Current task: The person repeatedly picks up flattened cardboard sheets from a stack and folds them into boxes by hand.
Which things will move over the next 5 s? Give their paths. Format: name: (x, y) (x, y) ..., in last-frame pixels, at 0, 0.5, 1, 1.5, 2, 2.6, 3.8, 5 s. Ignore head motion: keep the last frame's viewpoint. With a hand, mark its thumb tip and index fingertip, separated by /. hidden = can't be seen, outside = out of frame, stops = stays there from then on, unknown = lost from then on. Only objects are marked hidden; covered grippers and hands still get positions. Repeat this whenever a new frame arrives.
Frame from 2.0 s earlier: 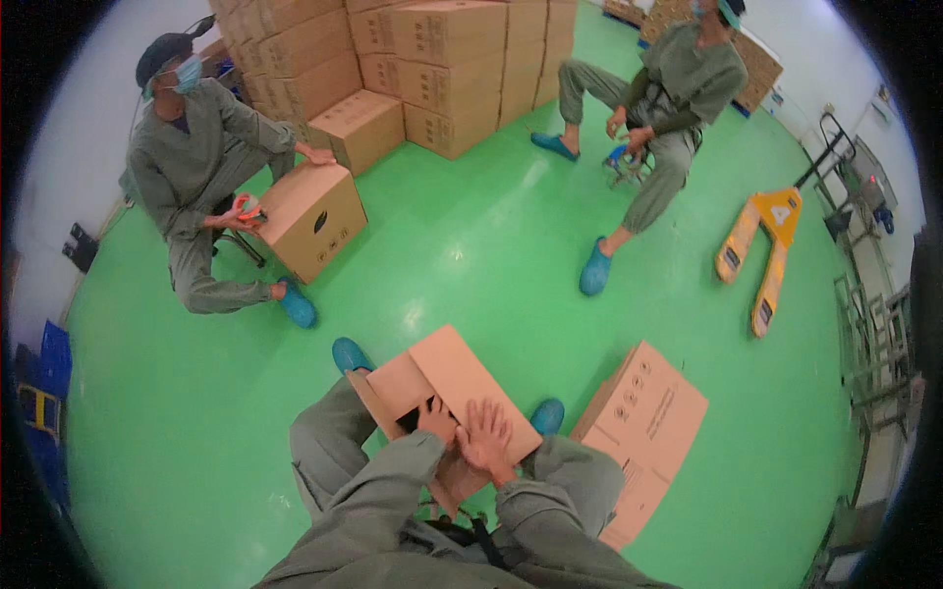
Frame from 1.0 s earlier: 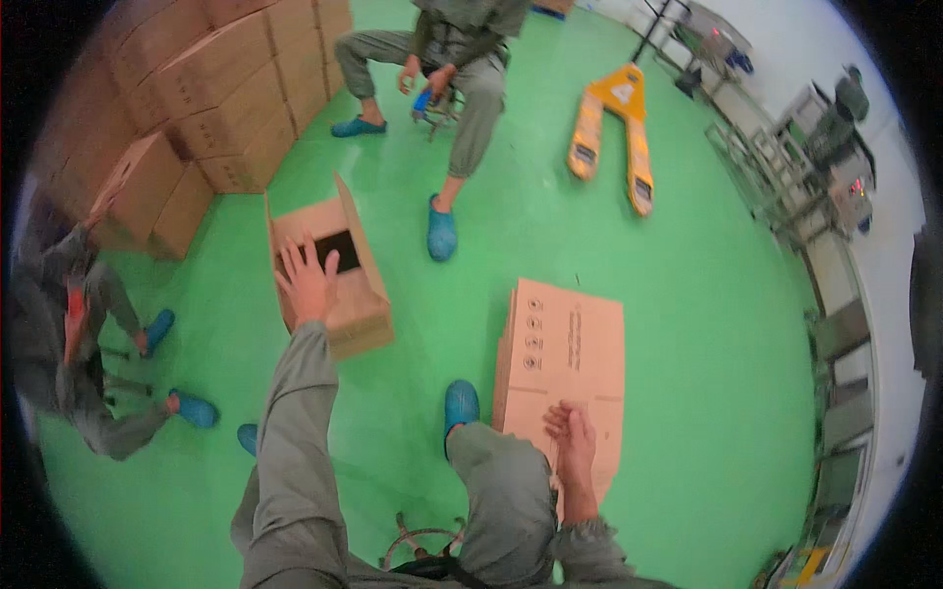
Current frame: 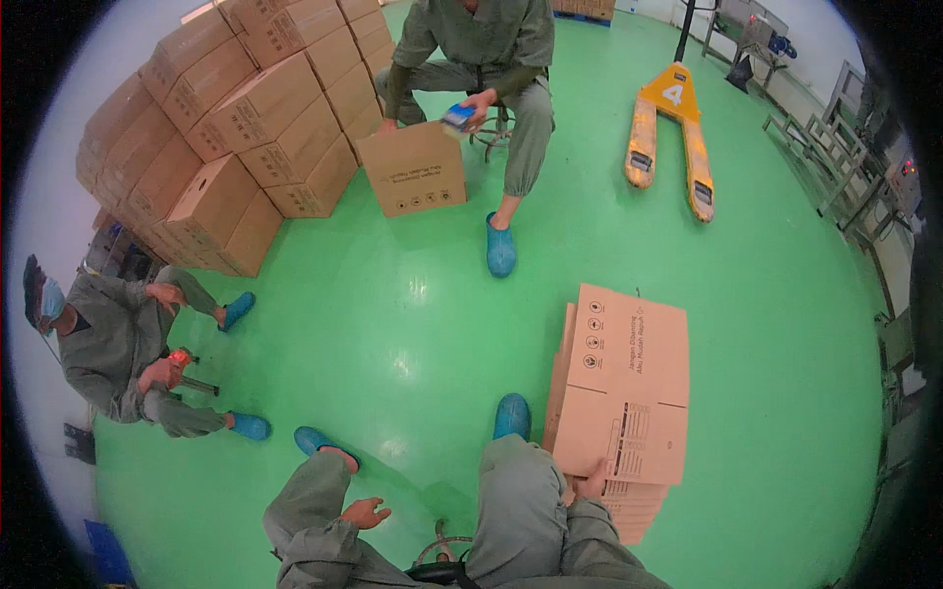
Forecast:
brown cardboard box: (623, 389) (588, 317) (379, 408) (385, 423) (397, 427) (390, 428) (401, 437) (240, 335)
left hand: (390, 512)/(379, 498) (403, 425)/(403, 403) (347, 381)/(360, 375) (359, 407)/(353, 402) (354, 498)/(348, 480) (442, 460)/(423, 455) (404, 458)/(369, 451) (321, 458)/(314, 432)
right hand: (609, 458)/(599, 453) (542, 441)/(545, 428) (410, 482)/(414, 464) (407, 472)/(422, 452) (446, 415)/(454, 405) (428, 407)/(433, 399) (417, 437)/(415, 426) (606, 475)/(598, 482)

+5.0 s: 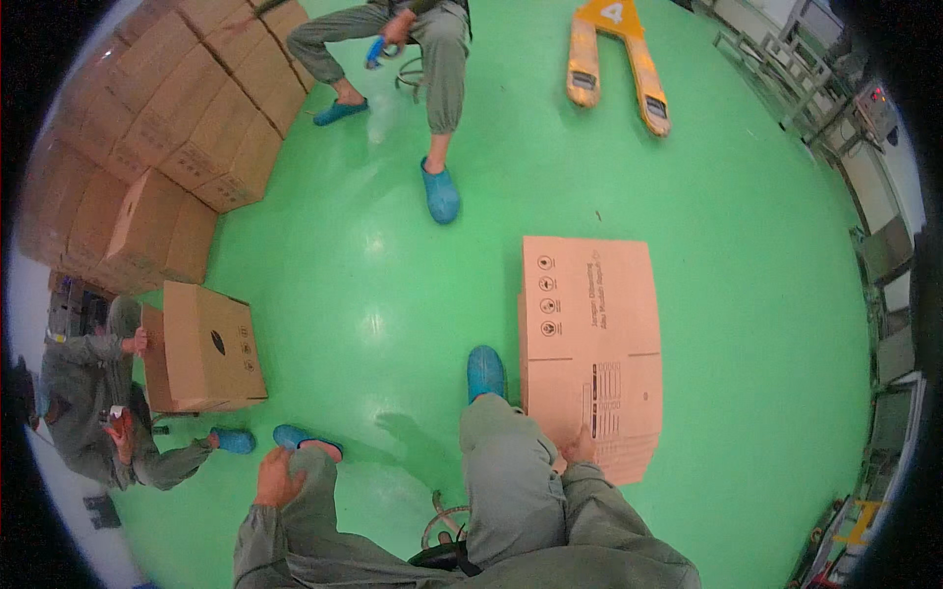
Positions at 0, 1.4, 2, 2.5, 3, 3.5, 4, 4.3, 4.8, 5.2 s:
brown cardboard box: (592, 353) (391, 381) (417, 363) (368, 393) (368, 425) (371, 432) (370, 411) (372, 379) (358, 273) (318, 161)
left hand: (300, 471)/(287, 446) (343, 380)/(356, 370) (360, 428)/(346, 406) (432, 455)/(419, 459) (356, 396)/(309, 371) (402, 448)/(363, 410) (359, 442)/(328, 442) (399, 396)/(359, 377) (354, 345)/(356, 317) (332, 384)/(319, 344)
right hand: (585, 425)/(578, 433) (383, 479)/(403, 435) (461, 399)/(471, 393) (377, 366)/(388, 354) (380, 390)/(384, 378) (366, 403)/(368, 377) (378, 415)/(378, 396) (404, 379)/(402, 373) (579, 419)/(579, 424) (569, 415)/(557, 419)

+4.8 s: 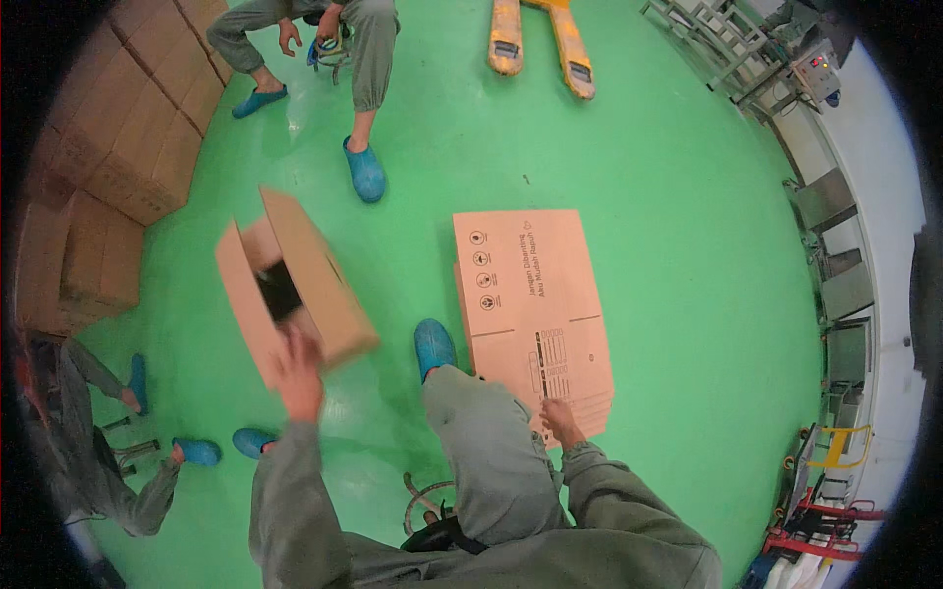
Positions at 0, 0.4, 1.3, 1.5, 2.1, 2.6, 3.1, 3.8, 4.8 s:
brown cardboard box: (295, 289) (236, 172) stops
brown cardboard box: (533, 317) (531, 322) (360, 364) (340, 441) (352, 436) (333, 470) (331, 434) (336, 445) (338, 463)
left hand: (307, 368)/(304, 339) (295, 416)/(273, 378) (318, 477)/(319, 444) (301, 460)/(298, 441) (321, 488)/(321, 483) (331, 535)/(308, 510) (423, 527)/(401, 516) (392, 472)/(377, 473) (389, 498)/(348, 467)
right hand: (541, 398)/(541, 402) (528, 394)/(517, 399) (424, 516)/(434, 500) (415, 514)/(417, 497) (394, 494)/(392, 465) (377, 508)/(376, 485) (352, 421)/(347, 406) (363, 443)/(352, 424) (360, 468)/(347, 444)

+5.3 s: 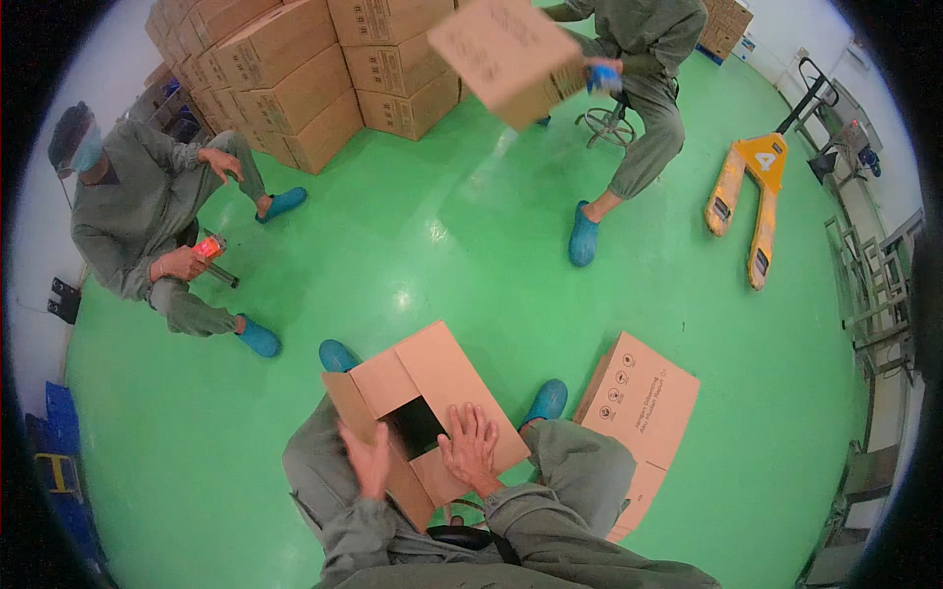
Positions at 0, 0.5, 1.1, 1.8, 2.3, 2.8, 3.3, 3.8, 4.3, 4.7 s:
brown cardboard box: (424, 415) (438, 391) (327, 252) (270, 235) stops
brown cardboard box: (637, 424) (637, 424) (615, 441) (619, 436) (685, 364) (463, 360) (460, 365) (454, 361) (451, 374) (445, 382)
left hand: (397, 425)/(357, 406) (486, 471)/(490, 434) (368, 346)/(369, 310) (375, 435)/(367, 408) (424, 422)/(420, 399) (461, 317)/(451, 314) (442, 336)/(432, 323) (454, 470)/(449, 447) (504, 473)/(480, 466) (491, 428)/(473, 386)
right hand: (445, 437)/(456, 410) (616, 410)/(608, 396) (571, 498)/(566, 500) (591, 488)/(577, 480) (669, 408)/(660, 400) (477, 473)/(484, 467) (456, 434)/(478, 408) (512, 345)/(523, 339) (508, 352)/(512, 342) (512, 389)/(512, 367)

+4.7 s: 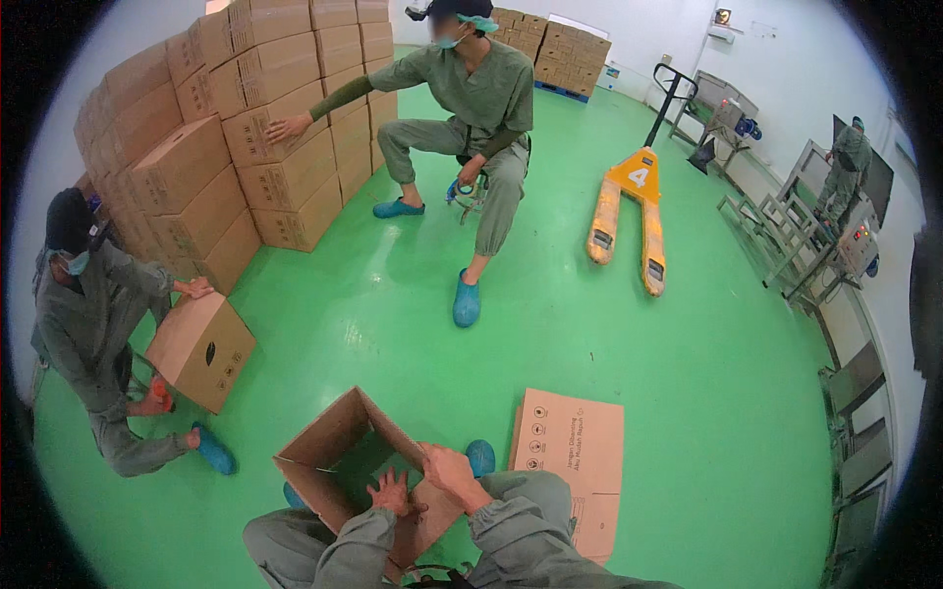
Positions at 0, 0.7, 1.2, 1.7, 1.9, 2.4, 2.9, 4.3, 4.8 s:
brown cardboard box: (368, 471) (364, 479) (360, 482) (371, 488) (378, 474) (373, 456) (181, 380) stops
brown cardboard box: (572, 468) (572, 468) (572, 468) (572, 468) (572, 468) (572, 468) (564, 479) (428, 393) (406, 449)
left hand: (423, 503)/(396, 470) (428, 495)/(391, 462) (409, 494)/(399, 460) (346, 515)/(305, 502) (386, 499)/(348, 492) (419, 525)/(430, 499) (319, 463)/(316, 424) (365, 404)/(371, 401) (398, 437)/(385, 424)
right hand: (425, 463)/(419, 445) (422, 466)/(418, 450) (414, 476)/(414, 454) (394, 496)/(399, 473) (400, 486)/(402, 468) (447, 438)/(440, 432) (537, 546)/(548, 545) (424, 529)/(434, 512) (381, 514)/(412, 485)

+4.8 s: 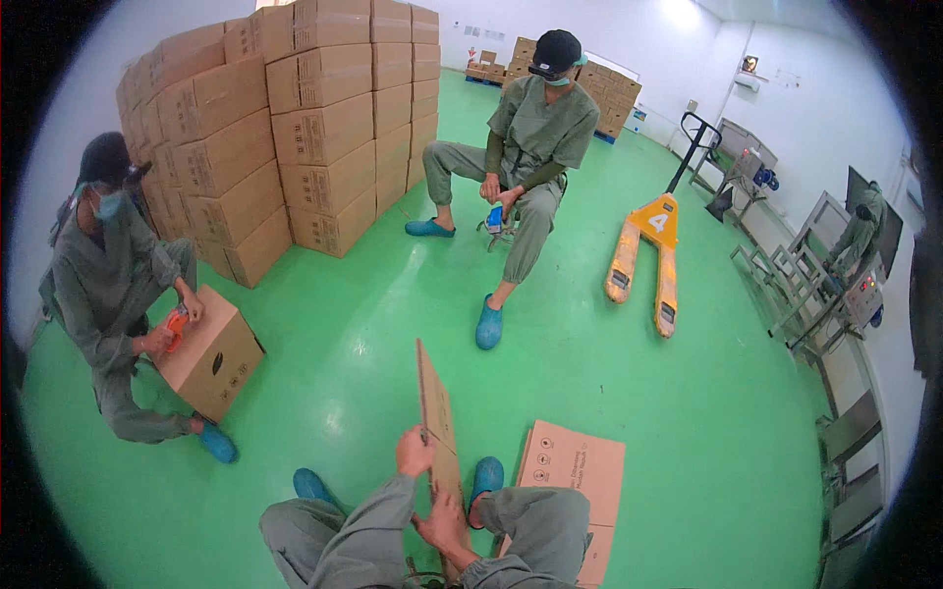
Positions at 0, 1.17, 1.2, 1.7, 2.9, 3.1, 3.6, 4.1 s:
brown cardboard box: (439, 449) (406, 466) (403, 466) (397, 472) (397, 474) (413, 462) (474, 298) (474, 298)
left hand: (430, 438)/(416, 425) (444, 527)/(424, 527) (436, 518)/(417, 520) (415, 442)/(377, 390) (419, 492)/(380, 482) (438, 476)/(407, 456) (463, 339)/(465, 309) (322, 487)/(309, 473)
right hand: (408, 510)/(440, 485) (449, 438)/(450, 428) (448, 440)/(449, 431) (445, 447)/(449, 441) (424, 471)/(424, 464) (480, 448)/(469, 451) (567, 550)/(558, 555) (537, 558)/(524, 560)

